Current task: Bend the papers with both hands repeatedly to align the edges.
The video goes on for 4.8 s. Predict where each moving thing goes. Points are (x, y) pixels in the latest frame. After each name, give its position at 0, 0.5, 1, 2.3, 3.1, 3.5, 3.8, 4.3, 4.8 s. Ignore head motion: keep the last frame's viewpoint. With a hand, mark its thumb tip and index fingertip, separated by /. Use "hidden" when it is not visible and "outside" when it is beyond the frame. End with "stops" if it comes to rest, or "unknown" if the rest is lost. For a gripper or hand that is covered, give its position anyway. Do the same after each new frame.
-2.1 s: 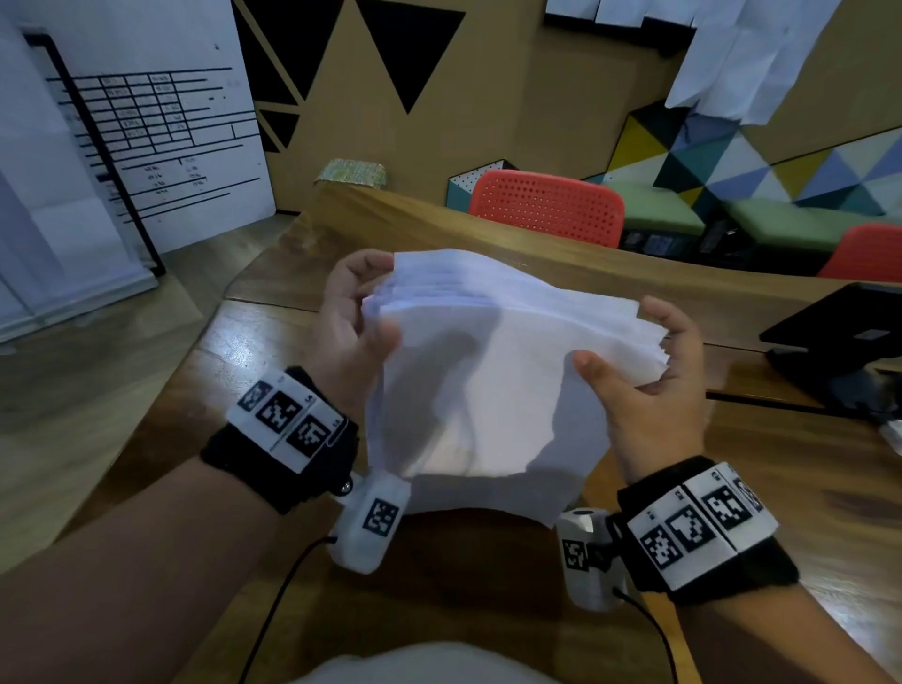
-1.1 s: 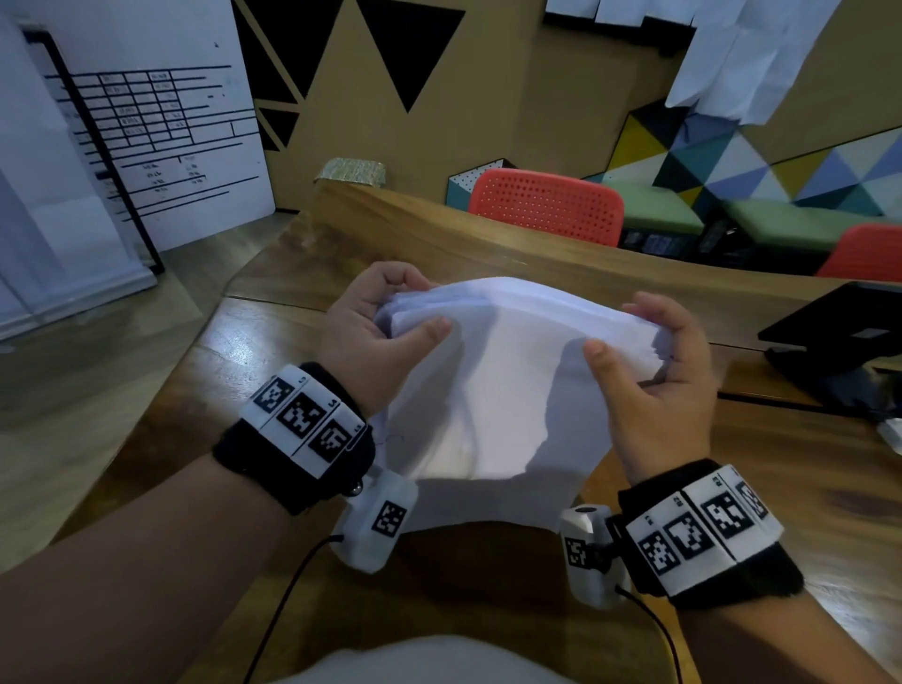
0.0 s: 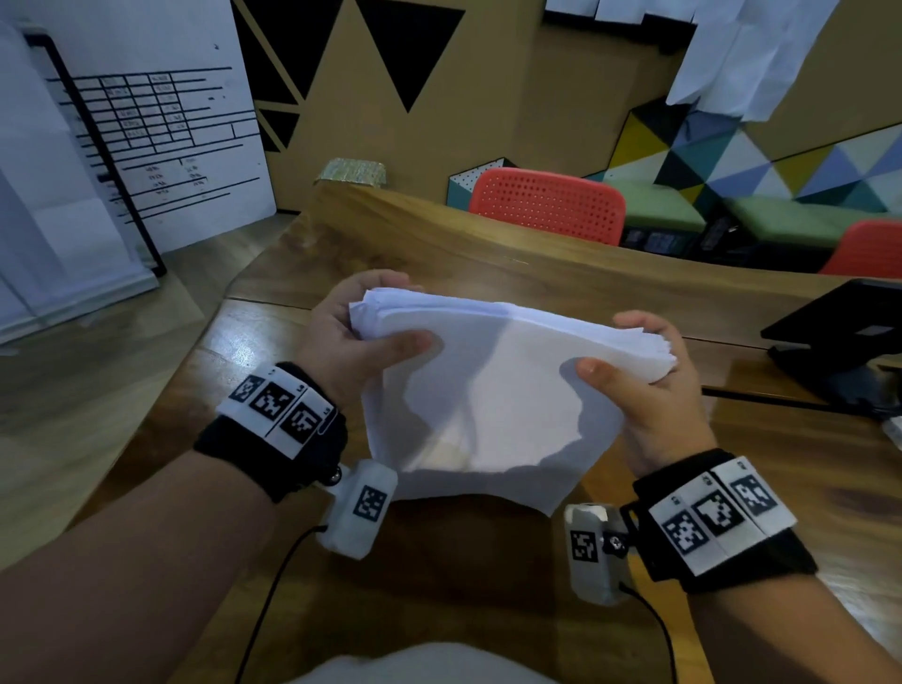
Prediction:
stack of white papers: (499, 395) (502, 390) (501, 382) (493, 356) (487, 414) (485, 417) (486, 415) (484, 413) (479, 418)
left hand: (428, 338)/(416, 291) (436, 315)/(445, 295) (446, 344)/(436, 326) (405, 351)/(383, 338) (373, 338)/(379, 326) (377, 347)/(371, 318) (373, 340)/(371, 322) (406, 370)/(388, 370) (366, 339)/(375, 346)
right hand: (583, 375)/(613, 323) (609, 311)/(618, 307) (574, 336)/(612, 330) (602, 359)/(612, 342) (615, 362)/(606, 374) (611, 354)/(621, 360) (606, 362)/(609, 360) (592, 378)/(610, 370) (609, 369)/(611, 380)

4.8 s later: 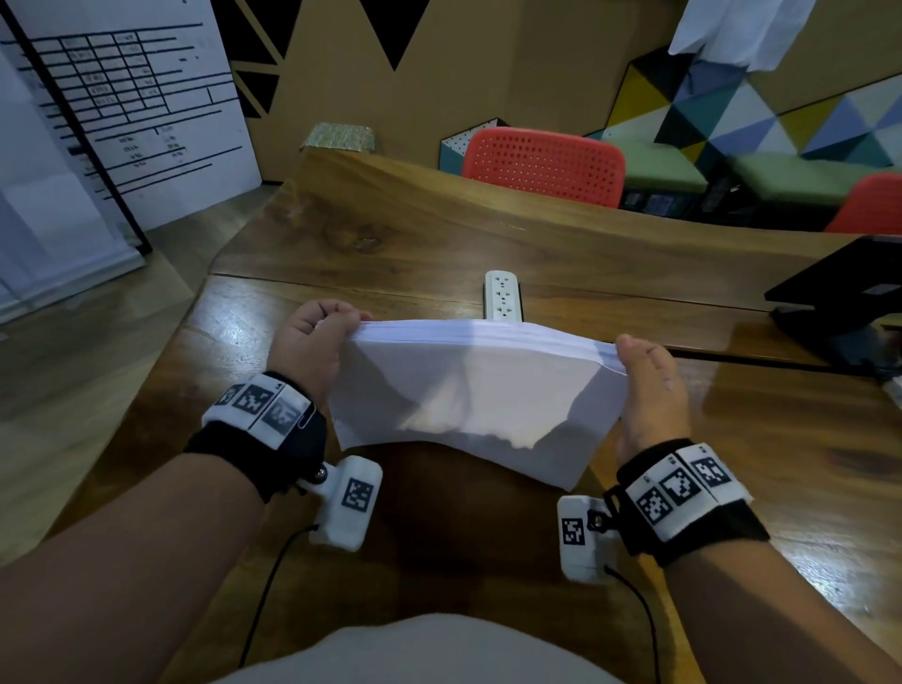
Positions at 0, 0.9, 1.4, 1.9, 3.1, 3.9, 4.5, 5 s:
stack of white papers: (476, 392) (477, 383) (481, 393) (466, 309) (497, 370) stops
left hand: (355, 313)/(364, 321) (382, 360)/(356, 335) (459, 351)/(419, 222) (415, 285)/(393, 291) (433, 299)/(399, 254) (410, 259)/(385, 235) (435, 304)/(422, 288) (435, 325)/(422, 323)
right hand: (611, 337)/(613, 349) (583, 382)/(596, 341) (523, 348)/(547, 343) (590, 326)/(615, 331) (603, 313)/(625, 281) (645, 297)/(617, 294) (560, 323)/(592, 317) (574, 307)/(650, 254)

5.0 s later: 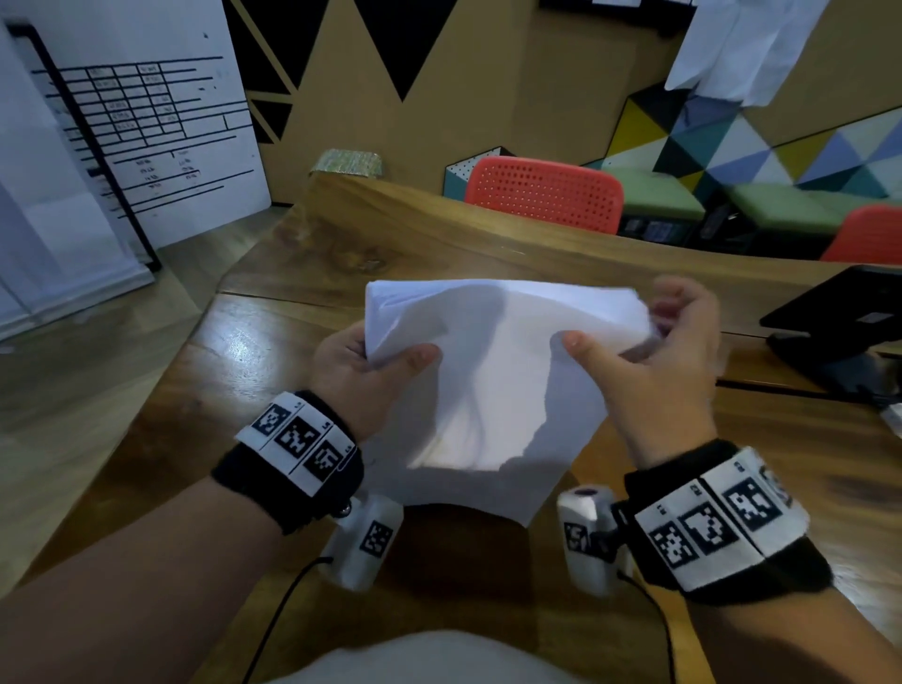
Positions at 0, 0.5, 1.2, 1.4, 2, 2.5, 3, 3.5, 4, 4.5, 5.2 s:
stack of white papers: (490, 392) (515, 401) (493, 392) (501, 377) (480, 409) (476, 416) (472, 404) (469, 413) (469, 416) (483, 415) (488, 388)
left hand: (434, 346)/(421, 343) (421, 433)/(414, 414) (376, 377)/(370, 349) (381, 388)/(378, 366) (387, 421)/(380, 401) (371, 350)/(371, 361) (407, 377)/(369, 356) (386, 384)/(371, 375) (388, 380)/(369, 362) (481, 365)/(448, 365) (416, 375)/(415, 372)
right hand: (566, 331)/(639, 282) (587, 316)/(595, 320) (630, 354)/(628, 343) (640, 357)/(636, 340) (572, 409)/(587, 384) (611, 373)/(603, 394) (589, 383)/(596, 363) (567, 396)/(588, 386) (560, 400)/(577, 381) (514, 359)/(524, 353) (565, 344)/(589, 347)

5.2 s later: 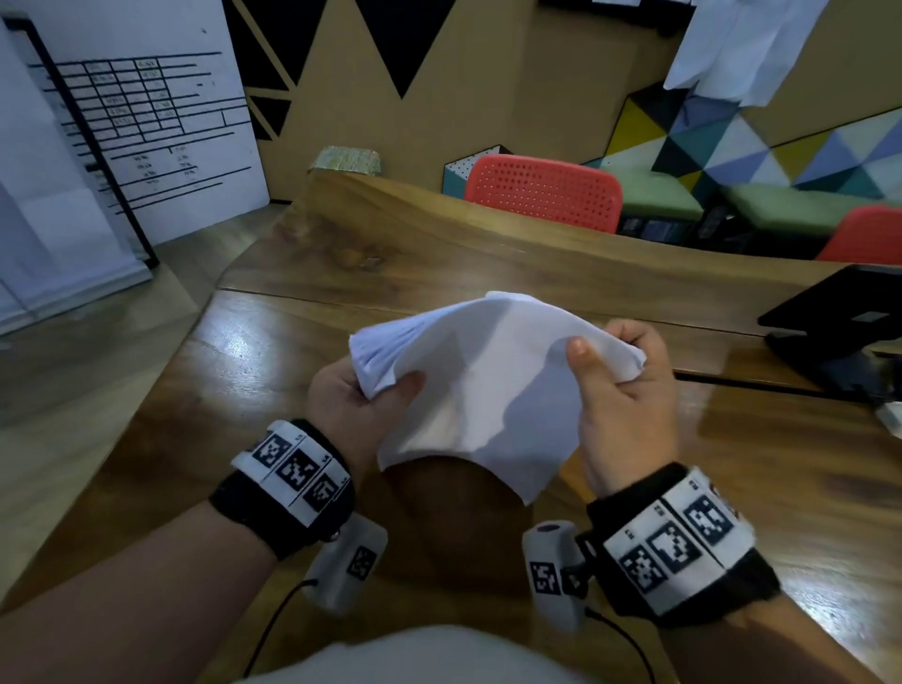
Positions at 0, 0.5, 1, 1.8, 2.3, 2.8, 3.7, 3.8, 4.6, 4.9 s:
stack of white papers: (490, 384) (502, 368) (498, 384) (494, 393) (483, 392) (504, 401) (481, 407) stops
left hand: (419, 370)/(418, 367) (418, 271)/(432, 275) (389, 271)/(422, 279) (444, 330)/(432, 326) (518, 321)/(501, 324) (386, 380)/(371, 361) (375, 341)/(382, 349) (378, 340)/(383, 343) (392, 341)/(299, 290) (474, 359)/(454, 349)
right hand: (567, 340)/(591, 343) (600, 303)/(606, 307) (640, 307)/(616, 331) (593, 332)/(622, 348) (497, 315)/(509, 242) (651, 291)/(652, 307) (625, 362)/(614, 379) (622, 355)/(608, 372) (559, 376)/(577, 372) (502, 345)/(519, 340)

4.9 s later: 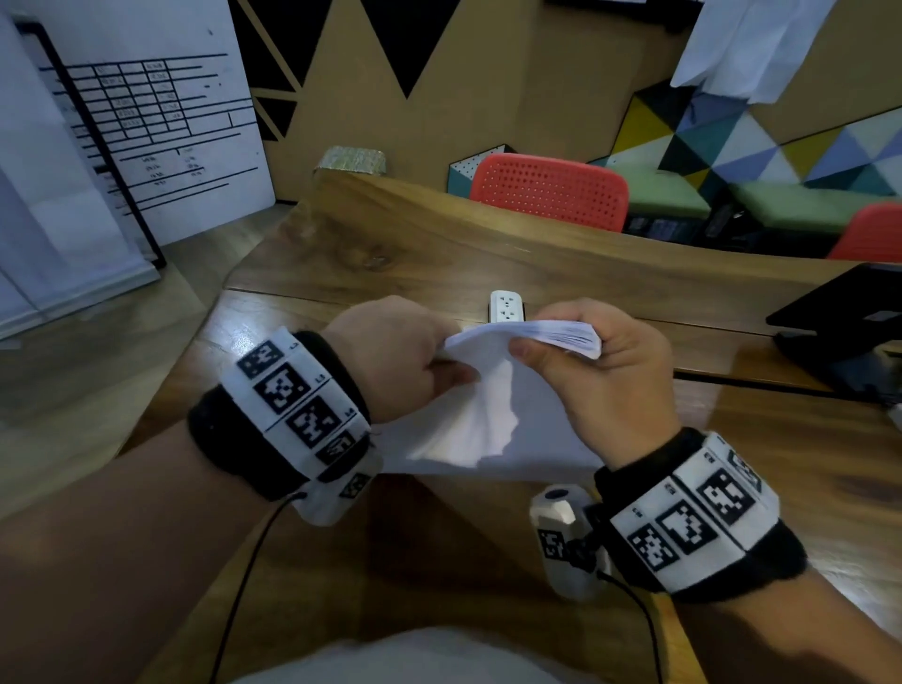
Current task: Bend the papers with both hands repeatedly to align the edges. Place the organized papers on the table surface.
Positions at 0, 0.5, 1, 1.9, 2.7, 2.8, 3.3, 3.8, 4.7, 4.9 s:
stack of white papers: (486, 402) (489, 350) (488, 385) (493, 396) (495, 392) (497, 392) (504, 392) (525, 400) (608, 362) (612, 362)
left hand: (478, 360)/(458, 350) (411, 312)/(389, 336) (429, 369)/(410, 390) (424, 325)/(408, 321) (433, 336)/(409, 320) (442, 343)/(425, 316) (446, 349)/(433, 322) (456, 387)/(445, 375) (557, 366)/(556, 370) (561, 368)/(559, 373)
right hand: (507, 346)/(524, 340) (603, 309)/(603, 282) (556, 352)/(571, 335) (594, 339)/(611, 333) (596, 340)/(613, 337) (600, 341)/(618, 340) (612, 341)/(636, 335) (597, 384)/(613, 348) (645, 364)/(649, 355) (648, 366)/(652, 367)

